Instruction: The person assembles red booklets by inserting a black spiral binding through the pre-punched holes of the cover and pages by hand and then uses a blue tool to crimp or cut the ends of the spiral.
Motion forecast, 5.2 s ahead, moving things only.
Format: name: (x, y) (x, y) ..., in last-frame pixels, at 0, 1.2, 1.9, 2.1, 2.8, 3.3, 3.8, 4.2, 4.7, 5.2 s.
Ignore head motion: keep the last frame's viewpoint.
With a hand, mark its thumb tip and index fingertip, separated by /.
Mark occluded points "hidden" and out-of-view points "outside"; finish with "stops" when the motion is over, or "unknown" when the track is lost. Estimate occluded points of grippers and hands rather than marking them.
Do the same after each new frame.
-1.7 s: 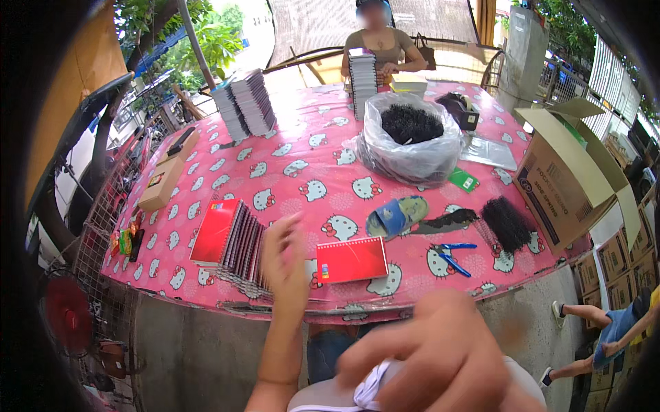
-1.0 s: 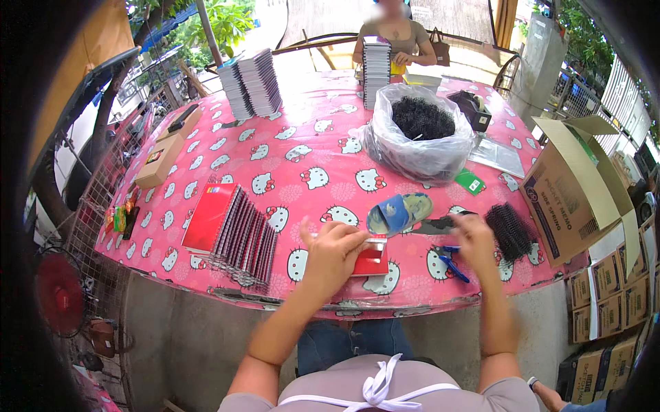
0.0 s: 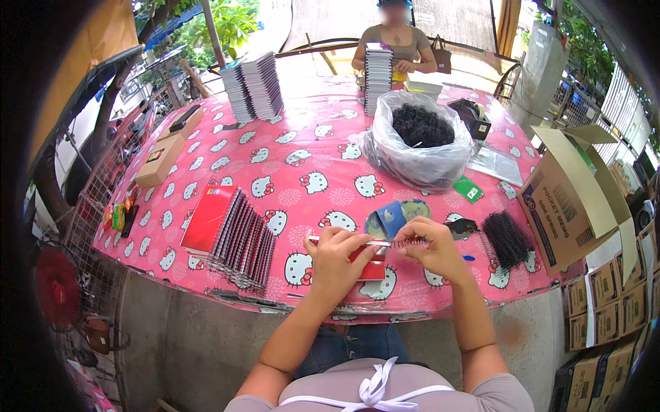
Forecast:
red booklet: (353, 252) (339, 263) (341, 259) (349, 255) (350, 262) (354, 268) (338, 249) (340, 248) (316, 238) (209, 216)
blue slipper: (397, 217) (397, 217) (406, 226) (419, 213) (359, 221) (394, 222) stops
blue-handled pliers: (466, 257) (466, 257) (466, 257) (466, 257) (466, 257) (466, 257) (445, 267) (380, 289) (386, 273) (424, 277)
black spiral coil: (408, 242) (411, 234) (389, 242) (399, 241) (366, 249) (361, 256) (363, 248) (359, 251) (324, 229) (227, 217)
left hand: (375, 250)/(368, 242) (385, 251)/(376, 238) (383, 253)/(368, 240) (379, 249)/(365, 233) (321, 237)/(323, 227) (330, 247)/(325, 229) (343, 279)/(350, 268) (352, 273)/(343, 266) (286, 253)/(283, 256) (174, 226)/(175, 226)
right hand: (400, 250)/(401, 241) (423, 235)/(426, 218) (418, 223)/(421, 205) (419, 222)/(422, 208) (385, 225)/(380, 205) (415, 228)/(414, 210) (439, 281)/(451, 257) (384, 297)/(388, 270) (395, 281)/(391, 269) (461, 240)/(480, 226)

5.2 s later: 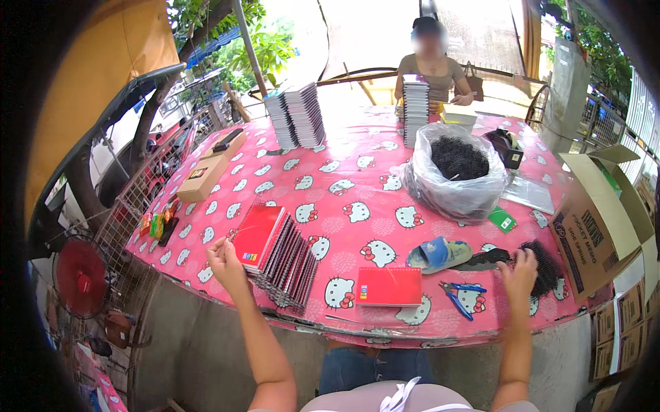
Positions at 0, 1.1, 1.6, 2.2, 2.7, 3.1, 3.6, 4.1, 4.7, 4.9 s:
blue slipper: (439, 254) (439, 254) (439, 254) (439, 254) (439, 254) (439, 254) (451, 222) (468, 244) (406, 242) (408, 243)
black spiral coil: hidden (458, 285) (445, 276) (429, 276) (425, 275) (438, 283) (439, 283) (424, 279) (398, 275) (397, 278)
left hand: (223, 240)/(223, 241) (402, 275)/(399, 265) (415, 279)/(406, 270) (411, 281)/(404, 269) (411, 282)/(405, 271) (410, 284)/(404, 275) (412, 286)/(401, 265) (405, 284)/(392, 258) (361, 271)/(363, 260) (360, 271)/(363, 261)
right hand: (496, 270)/(515, 255) (453, 282)/(455, 269) (434, 280)/(430, 270) (423, 278)/(430, 270) (419, 277)/(426, 268) (417, 278)/(425, 277) (458, 255)/(461, 235) (443, 264)/(434, 248) (425, 259)/(414, 242) (434, 250)/(424, 232)

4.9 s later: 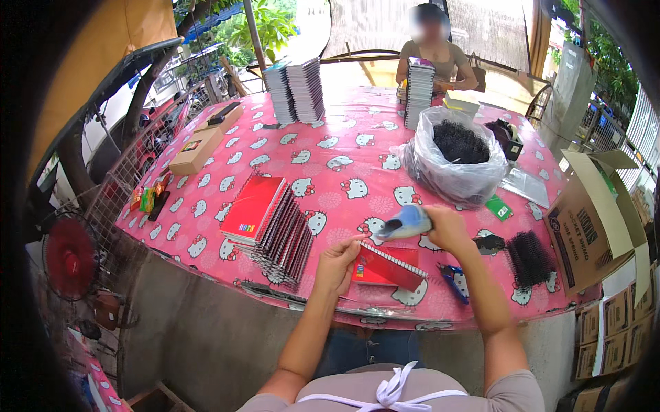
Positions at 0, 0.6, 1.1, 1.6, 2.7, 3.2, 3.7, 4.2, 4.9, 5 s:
red booklet: (391, 267) (378, 260) (384, 259) (372, 260) (251, 207) stops
red booklet: (369, 276) (369, 276) (369, 276) (369, 276) (369, 276) (388, 267) stops
blue slipper: (405, 224) (435, 238) stops
blue-handled pliers: (453, 279) (450, 281) (417, 298) (426, 287) (452, 277) stops
black spiral coil: (394, 259) (398, 265) (400, 263) (375, 256) (269, 210) stops
black spiral coil: hidden hidden hidden hidden hidden (521, 247) (448, 265) (438, 265) stops
left hand: (357, 249)/(360, 239) (389, 292)/(389, 283) (393, 284)/(387, 278) (359, 270)/(351, 261) (288, 176)/(300, 148) (401, 251)/(398, 243) (404, 264)/(403, 256) stops
right hand: (431, 233)/(421, 215) (447, 299)/(465, 271) (417, 310)/(424, 284) (427, 298)/(425, 284) (522, 252)/(528, 249) (522, 248)/(524, 241) (439, 265)/(440, 253) (431, 273)/(427, 259) (417, 270)/(426, 259) (416, 268)/(425, 258)

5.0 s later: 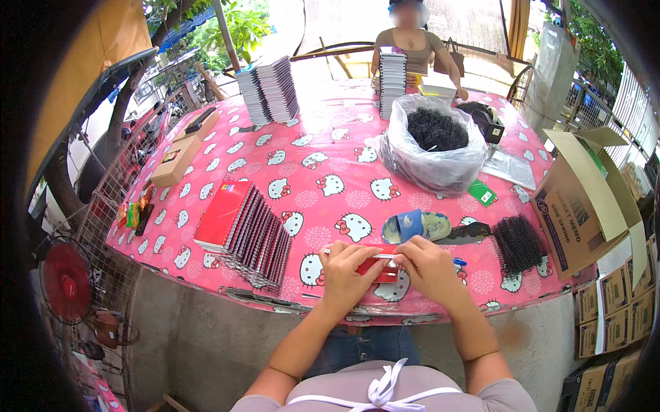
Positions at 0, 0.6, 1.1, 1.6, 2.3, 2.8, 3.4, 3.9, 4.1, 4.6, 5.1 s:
red booklet: (367, 263) (367, 266) (369, 261) (371, 256) (371, 261) (370, 260) (362, 256) (360, 258) (348, 254) (228, 205) (219, 211)
blue slipper: (417, 227) (417, 227) (416, 212) (404, 224) (378, 212) (421, 222) (415, 225) stops
blue-handled pliers: (459, 264) (459, 264) (459, 264) (459, 264) (459, 264) (459, 264) (393, 293) (382, 302) (381, 291) (428, 282) (428, 282)
black spiral coil: (412, 257) (413, 261) (408, 256) (395, 250) (378, 250) (375, 243) (380, 257) (377, 260) (355, 247) (247, 205) (237, 212)
left hand: (383, 263)/(377, 252) (383, 266)/(378, 257) (388, 262)/(378, 249) (381, 259)/(369, 238) (337, 246)/(337, 232) (346, 251)/(341, 242) (370, 281)/(367, 272) (361, 282)/(360, 275) (326, 268)/(319, 270) (196, 217)/(195, 219) (348, 237)/(343, 212)
right hand: (394, 261)/(403, 251) (392, 259)/(401, 256) (433, 235)/(437, 216) (422, 232)/(427, 220) (400, 228)/(393, 211) (438, 234)/(443, 214) (396, 304)/(401, 279) (392, 302)/(384, 298) (396, 292)/(390, 286) (472, 251)/(484, 237) (499, 237)/(507, 235)

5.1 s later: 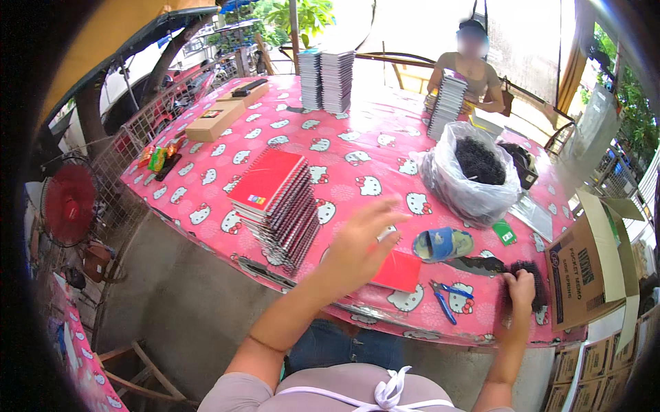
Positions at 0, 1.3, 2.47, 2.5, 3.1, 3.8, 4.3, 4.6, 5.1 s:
blue slipper: (442, 245) (442, 245) (442, 245) (442, 245) (442, 245) (438, 228) (434, 241) (457, 228) (433, 238)
black spiral coil: hidden (441, 276) (426, 275) (425, 275) (430, 278) (428, 270) (424, 262) (408, 256) (412, 262)
left hand: (388, 237)/(391, 212) (410, 272)/(401, 265) (408, 275)/(403, 267) (408, 275)/(402, 267) (407, 276)/(405, 267) (417, 273)/(407, 258) (413, 268)/(407, 251) (384, 251)/(382, 235) (375, 246)/(378, 236)
right hand: (510, 277)/(517, 277) (434, 274)/(434, 262) (420, 276)/(428, 270) (419, 276)/(428, 270) (439, 255)/(445, 253) (448, 250)/(457, 233) (449, 258)/(447, 241) (443, 249)/(441, 229) (430, 247)/(424, 225)

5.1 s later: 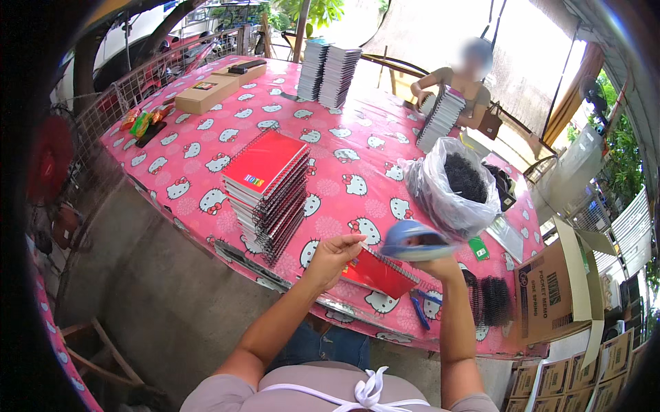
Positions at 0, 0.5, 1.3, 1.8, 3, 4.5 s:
red booklet: (384, 273) (384, 275) (376, 263) (377, 262) (262, 158) (262, 158)
red booklet: (356, 278) (356, 278) (356, 278) (356, 278) (356, 278) (380, 267)
blue slipper: (417, 242) (432, 239) (431, 250) stops
blue-handled pliers: (422, 305) (422, 305) (397, 308) (443, 303) stops
black spiral coil: (391, 263) (391, 266) (390, 271) (389, 259) (280, 167) (280, 167)
black spiral coil: hidden hidden hidden hidden (477, 289) (411, 272)
left hand: (359, 244)/(363, 234) (367, 251)/(369, 239) (374, 285)/(379, 278) (376, 268)/(381, 257) (386, 250)/(392, 235) (392, 273)/(388, 260)
right hand: (411, 250)/(407, 228) (440, 255)/(448, 243) (392, 314)/(397, 301) (422, 295)/(432, 276) (471, 295)/(479, 294) (406, 271)/(414, 265)

